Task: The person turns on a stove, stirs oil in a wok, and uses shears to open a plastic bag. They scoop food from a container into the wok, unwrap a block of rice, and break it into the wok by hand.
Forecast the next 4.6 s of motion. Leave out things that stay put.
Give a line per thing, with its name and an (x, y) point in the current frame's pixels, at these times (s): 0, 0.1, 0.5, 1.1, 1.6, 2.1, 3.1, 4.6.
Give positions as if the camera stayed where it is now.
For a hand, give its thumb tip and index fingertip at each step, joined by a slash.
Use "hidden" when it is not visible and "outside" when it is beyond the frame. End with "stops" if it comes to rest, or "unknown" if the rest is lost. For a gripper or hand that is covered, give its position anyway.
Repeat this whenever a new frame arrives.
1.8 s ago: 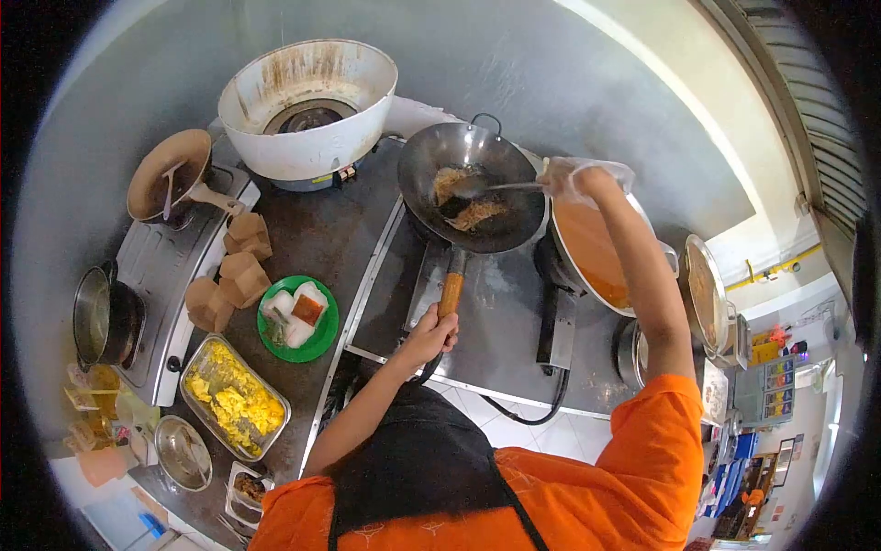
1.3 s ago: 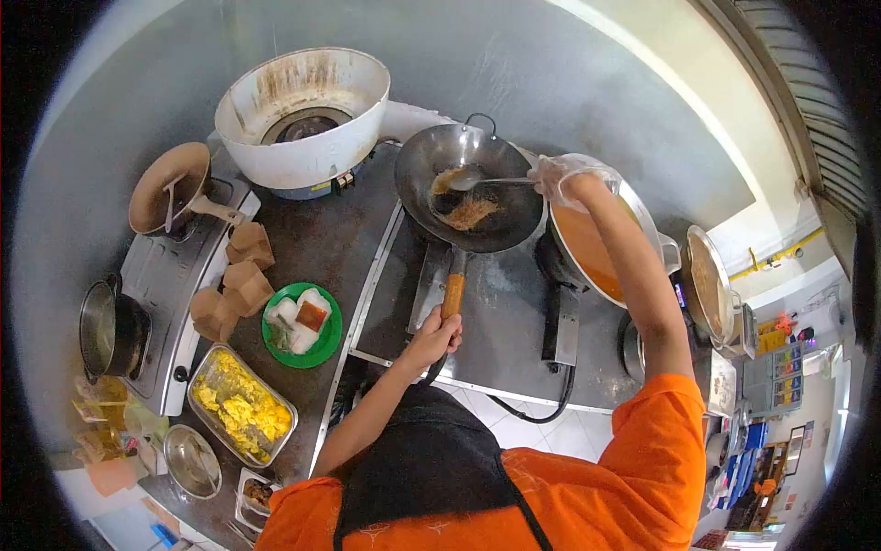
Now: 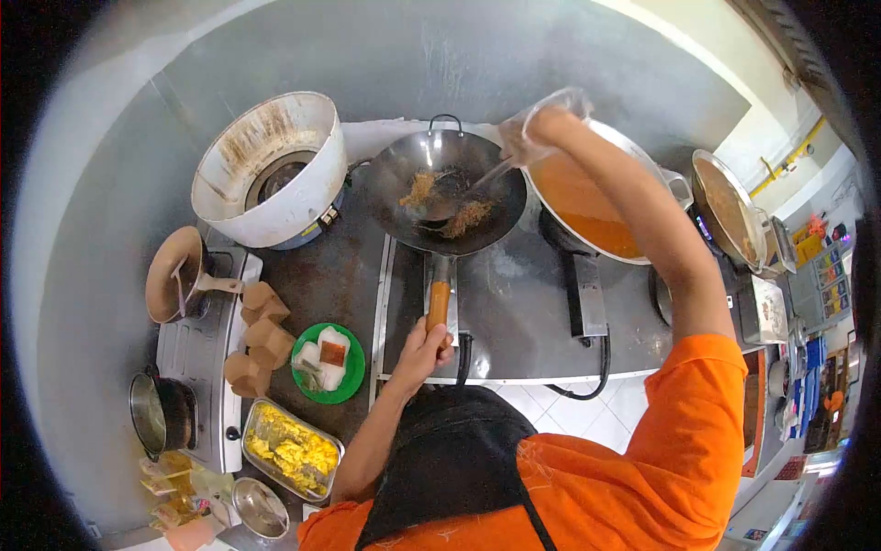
long metal ladle: (482, 182) (495, 168) (476, 170) (477, 173) (468, 164) (506, 178) (515, 167) (478, 167)
right hand: (517, 159)/(525, 154) (524, 157)/(529, 152) (512, 146)/(518, 140) (520, 157)/(524, 148) (516, 149)/(513, 143) (518, 152)/(526, 138) (540, 145)/(535, 134) (518, 154)/(520, 143)

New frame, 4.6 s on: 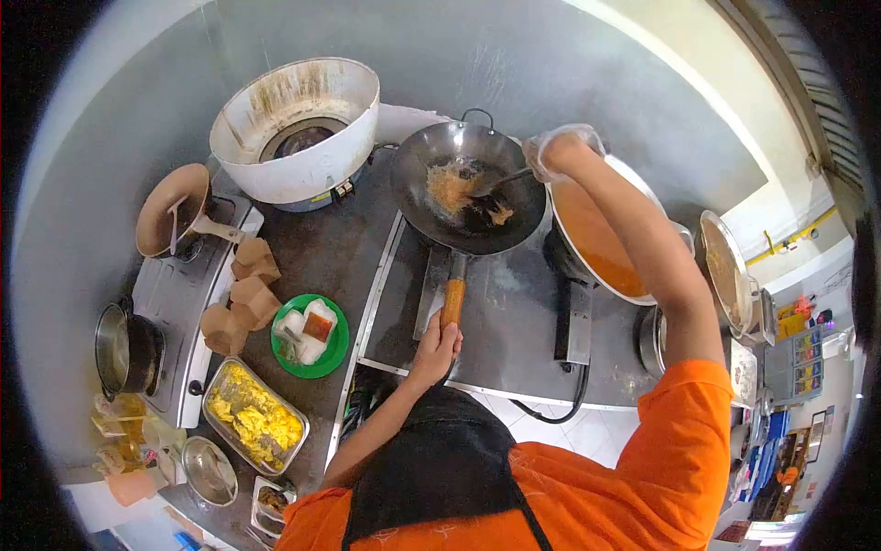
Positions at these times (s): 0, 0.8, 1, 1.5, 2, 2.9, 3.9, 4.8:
long metal ladle: (513, 176) (477, 187) (493, 198) (486, 196) (473, 187) (486, 197) (478, 216) (498, 232)
left hand: (455, 324)/(454, 311) (426, 353)/(421, 369) (445, 353)/(443, 365) (430, 354)/(427, 361) (432, 355)/(428, 362) (435, 357)/(432, 363) (401, 395)/(386, 404) (322, 466)/(321, 456)
right hand: (556, 173)/(558, 164) (508, 167)/(507, 166) (518, 171)/(520, 171) (512, 169)/(514, 166) (499, 166)/(503, 162) (504, 162)/(509, 159) (500, 255)/(502, 241) (314, 359)/(324, 355)

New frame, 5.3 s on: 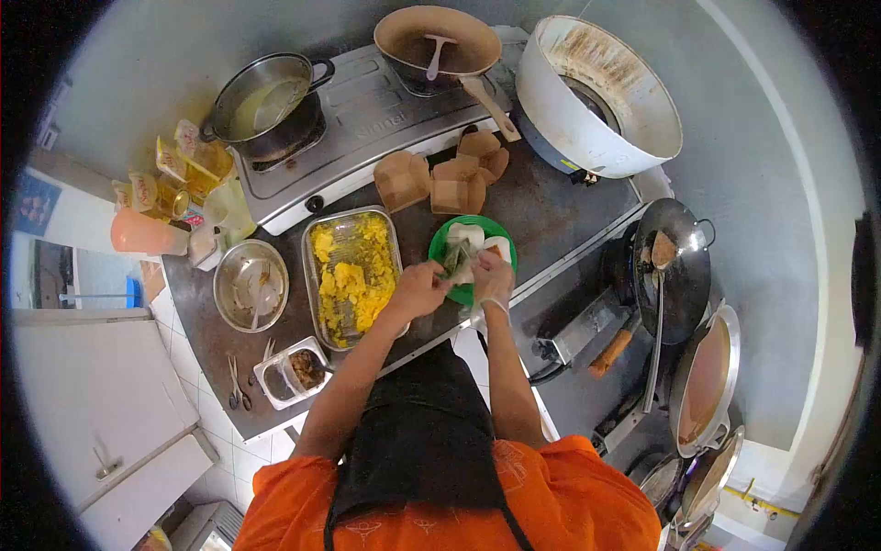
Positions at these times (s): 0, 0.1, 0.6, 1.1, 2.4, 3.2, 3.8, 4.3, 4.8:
small plastic bag of green herbs: (456, 260) (461, 263) (457, 264) (441, 316) hidden (454, 396) (456, 266) (427, 278) (254, 493)
small plastic bag of green herbs: hidden hidden hidden hidden (479, 381) (481, 359) (481, 269) (467, 257) (453, 246)
left hand: (448, 287)/(439, 272) (456, 270)/(447, 245) (481, 259)/(471, 257) (462, 312)/(463, 308) (457, 329)/(456, 321) (452, 393)/(454, 392) (459, 262)/(453, 256) (423, 289)/(420, 294) (234, 506)/(223, 487)
right hand: (474, 261)/(477, 257) (489, 264)/(490, 259) (510, 261)/(511, 259) (507, 346)/(500, 350) (478, 384)/(479, 385) (482, 374)/(487, 377) (495, 272)/(497, 269) (448, 267)/(445, 266) (231, 424)/(235, 420)

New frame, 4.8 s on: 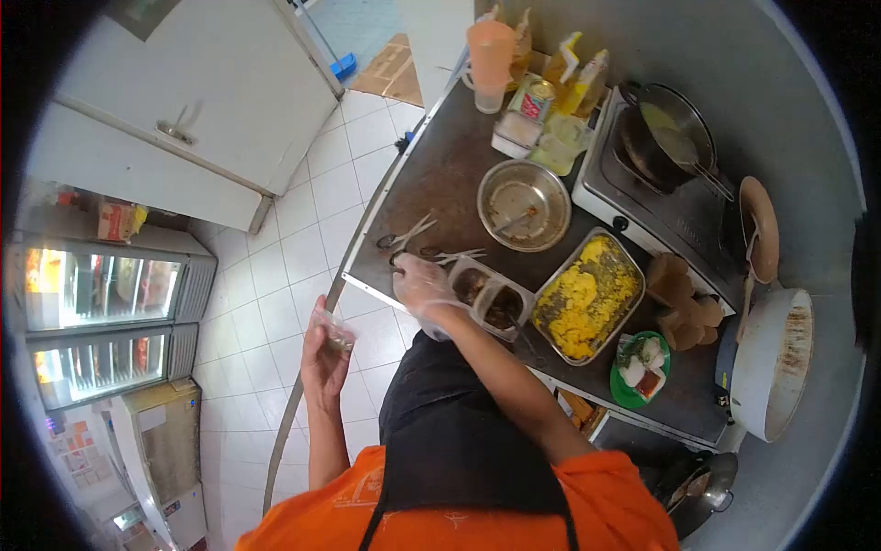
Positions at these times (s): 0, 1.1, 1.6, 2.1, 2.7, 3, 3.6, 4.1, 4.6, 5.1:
black-handled scissors: (405, 238) (409, 264) (555, 411) (612, 442) (630, 428) (642, 419) (641, 403) (658, 432) (644, 414) (642, 419)
small plastic bag of green herbs: (335, 335) (348, 265) (573, 363) (646, 415) (653, 405) (657, 394) (649, 383) (657, 394) (639, 363) (632, 359)
left hand: (328, 337)/(331, 306) (337, 272)/(338, 262) (592, 398)/(594, 376) (656, 444)/(660, 425) (666, 427)/(671, 408) (673, 419)/(674, 393) (663, 406)/(668, 384) (666, 413)/(660, 411) (653, 382)/(651, 383) (639, 377)/(633, 376)
right hand: (400, 269)/(403, 268) (383, 299)/(379, 285) (565, 451)/(557, 423) (626, 481)/(626, 454) (649, 460)/(642, 441) (664, 449)/(656, 426) (659, 428)/(651, 420) (671, 467)/(657, 448) (650, 423)/(653, 428) (653, 371)/(646, 372)

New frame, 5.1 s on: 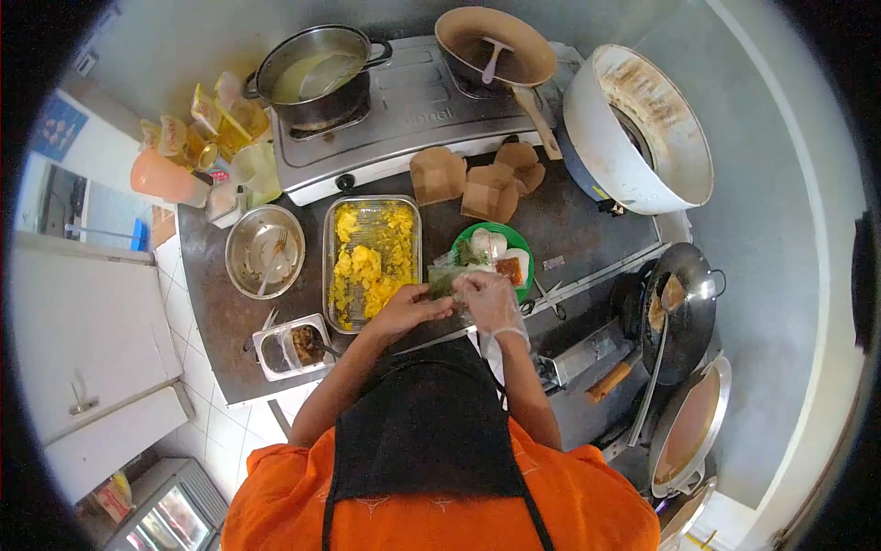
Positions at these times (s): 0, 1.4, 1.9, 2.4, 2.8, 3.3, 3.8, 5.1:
black-handled scissors: (263, 328) (263, 328) (263, 328) (266, 335) (244, 355) (285, 346) (373, 327) (561, 304)
small plastic bag of green herbs: (445, 282) hidden hidden hidden hidden (450, 230) stops
small plastic bag of green herbs: (452, 259) (315, 371) (298, 491) (276, 468) (271, 466) (248, 466) (276, 310) (535, 270)
left hand: (448, 301)/(453, 299) (295, 405)/(280, 387) (276, 495)/(273, 490) (254, 479)/(253, 471) (251, 476)/(250, 468) (233, 469)/(236, 461) (288, 349)/(283, 328) (555, 286)/(553, 271)
right hand: (457, 283)/(461, 285) (270, 330)/(276, 319) (250, 380)/(246, 365) (250, 368)/(255, 363) (251, 376)/(254, 371) (247, 374)/(246, 365) (378, 357)/(365, 333) (551, 324)/(552, 312)

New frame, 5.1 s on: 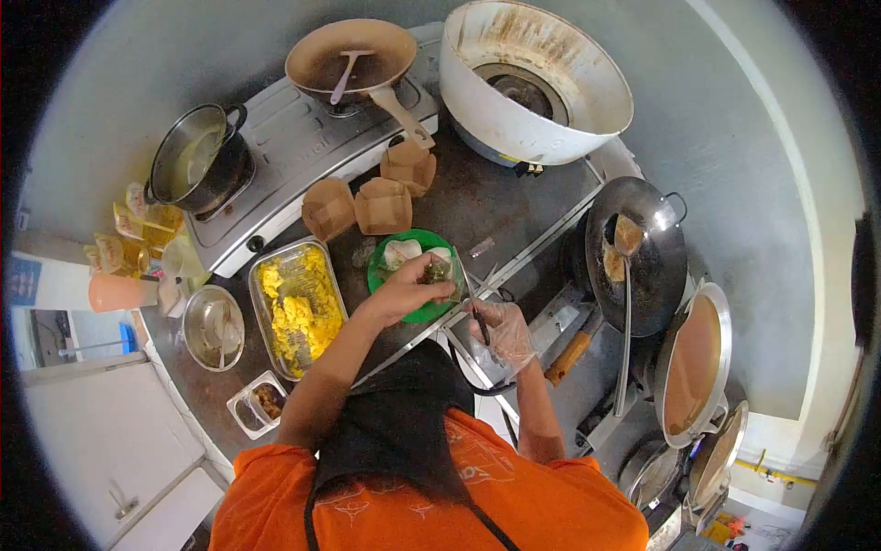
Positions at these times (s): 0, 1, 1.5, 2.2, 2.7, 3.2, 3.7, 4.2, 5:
black-handled scissors: (472, 299) (477, 288) (498, 271) stops
small plastic bag of green herbs: (440, 270) (451, 274) (392, 274) (358, 278) (361, 268) stops
small packet of red seasoning: (431, 274) (431, 274) (431, 274) (431, 274) (431, 278) (398, 299) stops
wrapped white rice block: (437, 261) (437, 261) (437, 261) (437, 261) (437, 261) (433, 265) (431, 303) (426, 341) (420, 404)
left hand: (452, 285)/(452, 268) (467, 266)/(468, 265) (390, 260)/(403, 256) (348, 297)/(344, 294) (380, 334)/(380, 326) (400, 308)/(389, 288) (412, 288)/(433, 293) (414, 320)/(444, 329) (427, 410)/(427, 382)
right hand: (461, 326)/(464, 310) (474, 307)/(467, 305) (496, 287)/(500, 286) (365, 275)/(373, 278) (442, 280)/(451, 282) (440, 266)/(436, 251) (427, 323)/(442, 285) (444, 355)/(449, 339) (425, 422)/(427, 381)

